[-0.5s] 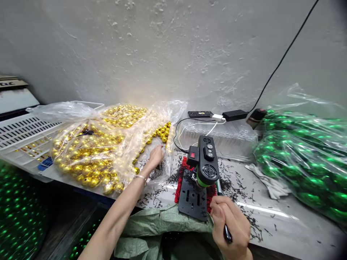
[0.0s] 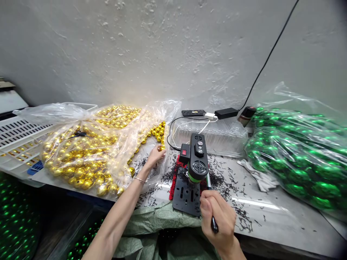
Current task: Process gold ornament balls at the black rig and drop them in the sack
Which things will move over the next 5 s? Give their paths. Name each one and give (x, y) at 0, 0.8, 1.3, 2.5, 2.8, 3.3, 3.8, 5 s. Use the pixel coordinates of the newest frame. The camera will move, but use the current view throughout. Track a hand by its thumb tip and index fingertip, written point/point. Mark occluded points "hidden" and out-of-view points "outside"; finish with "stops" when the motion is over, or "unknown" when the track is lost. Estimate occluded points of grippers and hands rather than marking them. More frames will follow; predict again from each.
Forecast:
gold ornament ball: (161, 148) (180, 186) (187, 189) (189, 189) (189, 189) (180, 227) hidden hidden
left hand: (168, 149)/(166, 147) (183, 191)/(183, 181) (190, 194)/(189, 184) (191, 194)/(190, 185) (191, 194)/(190, 185) (185, 240)/(183, 212) (136, 153)/(140, 149) (176, 181)/(174, 178)
right hand: (205, 200)/(202, 212) (204, 199)/(201, 210) (204, 200)/(200, 209) (201, 208)/(195, 212) (202, 206)/(197, 212) (207, 198)/(203, 210) stops

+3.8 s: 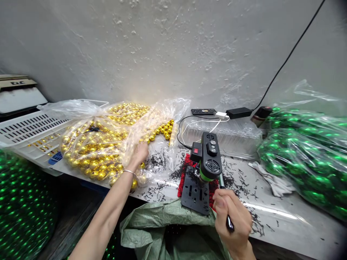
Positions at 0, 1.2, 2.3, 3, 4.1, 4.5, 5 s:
gold ornament ball: hidden (183, 182) (182, 188) (183, 193) (188, 253) (176, 251) hidden
black drill press lever: (227, 213) (226, 213) (229, 213) (228, 212) (231, 199) stops
left hand: (144, 149)/(148, 146) (184, 179)/(183, 176) (179, 188)/(182, 180) (184, 192)/(186, 188) (186, 253)/(191, 230) (175, 255)/(181, 234) unknown
right hand: (218, 198)/(214, 209) (218, 198)/(214, 210) (219, 197)/(216, 209) (218, 197)/(215, 210) outside/(188, 234) (178, 258)/(175, 238) outside/(167, 246)

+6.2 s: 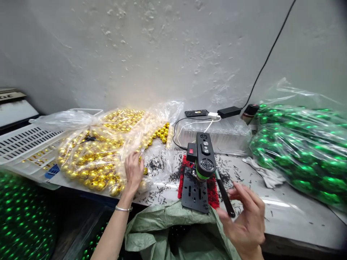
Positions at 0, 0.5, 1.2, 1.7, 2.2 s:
left hand: (143, 157)/(142, 151) (134, 150)/(132, 150) (81, 160)/(71, 158) (99, 141)/(95, 136) (94, 140)/(92, 137)
right hand: (218, 204)/(240, 188) (156, 212)/(155, 196) (134, 185)/(135, 171) (133, 185)/(135, 172) (79, 184)/(84, 161)

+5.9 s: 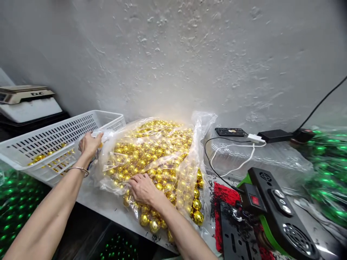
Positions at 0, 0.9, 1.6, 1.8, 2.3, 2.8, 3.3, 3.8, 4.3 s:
gold ornament ball: hidden hidden (197, 214) (201, 216) (224, 234) (236, 237) (241, 236) (242, 239) (242, 239)
left hand: (104, 132)/(95, 132) (179, 185)/(185, 176) (198, 220)/(195, 212) (201, 223)/(200, 212) (227, 235)/(216, 219) (241, 242)/(233, 229) (245, 245)/(239, 228) (247, 247)/(241, 231) (247, 248)/(241, 231)

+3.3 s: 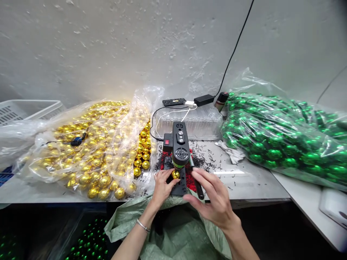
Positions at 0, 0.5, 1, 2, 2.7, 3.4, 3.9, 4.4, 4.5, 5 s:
gold ornament ball: hidden hidden hidden hidden (169, 172) (169, 175) (175, 177) stops
black drill press lever: (198, 183) (191, 193) (189, 194) (195, 185) (197, 184) (198, 185) (197, 186) (190, 193) stops
left hand: (177, 178)/(176, 170) (178, 178)/(176, 171) (178, 179)/(176, 171) (150, 163)/(151, 158) (172, 174)/(170, 169) (173, 178)/(170, 171) (177, 180)/(176, 172) stops
right hand: (189, 193)/(194, 178) (185, 183)/(182, 188) (186, 186)/(182, 190) (189, 173)/(185, 183) (190, 171)/(187, 182) (189, 170)/(187, 182) (189, 172)/(187, 183) (185, 183)/(183, 189) stops

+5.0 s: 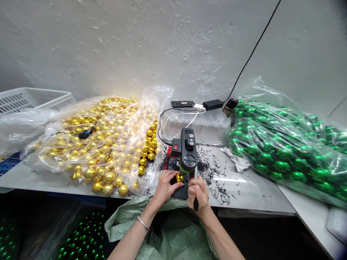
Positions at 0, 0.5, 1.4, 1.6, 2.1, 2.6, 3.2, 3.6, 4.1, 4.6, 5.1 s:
gold ornament ball: (180, 178) (176, 222) hidden hidden hidden hidden hidden hidden hidden hidden hidden
gold ornament ball: hidden hidden (155, 167) (170, 174) (178, 177) (178, 178) (179, 178) (179, 179) (177, 215) hidden hidden
gold ornament ball: hidden hidden hidden hidden hidden hidden hidden hidden hidden (145, 165) (163, 175)
black drill press lever: (196, 199) (208, 190) (208, 193) (210, 188) (209, 192) (209, 193) (197, 199) (192, 199) (208, 193) (208, 194) (207, 196)
left hand: (183, 182)/(180, 174) (181, 223)/(178, 201) (157, 165)/(157, 165) (174, 174)/(171, 170) (179, 180)/(178, 172) (179, 182)/(178, 174) (182, 182)/(180, 174) (182, 182)/(180, 173) (181, 214)/(176, 189) (147, 168)/(147, 163) (165, 172)/(165, 167)
right hand: (192, 188)/(188, 193) (196, 178)/(195, 179) (198, 183)/(195, 182) (200, 179)/(197, 181) (199, 182)/(195, 183) (199, 183)/(195, 184) (192, 190)/(189, 196) (190, 191)/(186, 195) (197, 179)/(195, 182) (199, 184)/(194, 186) (197, 185)/(193, 187)

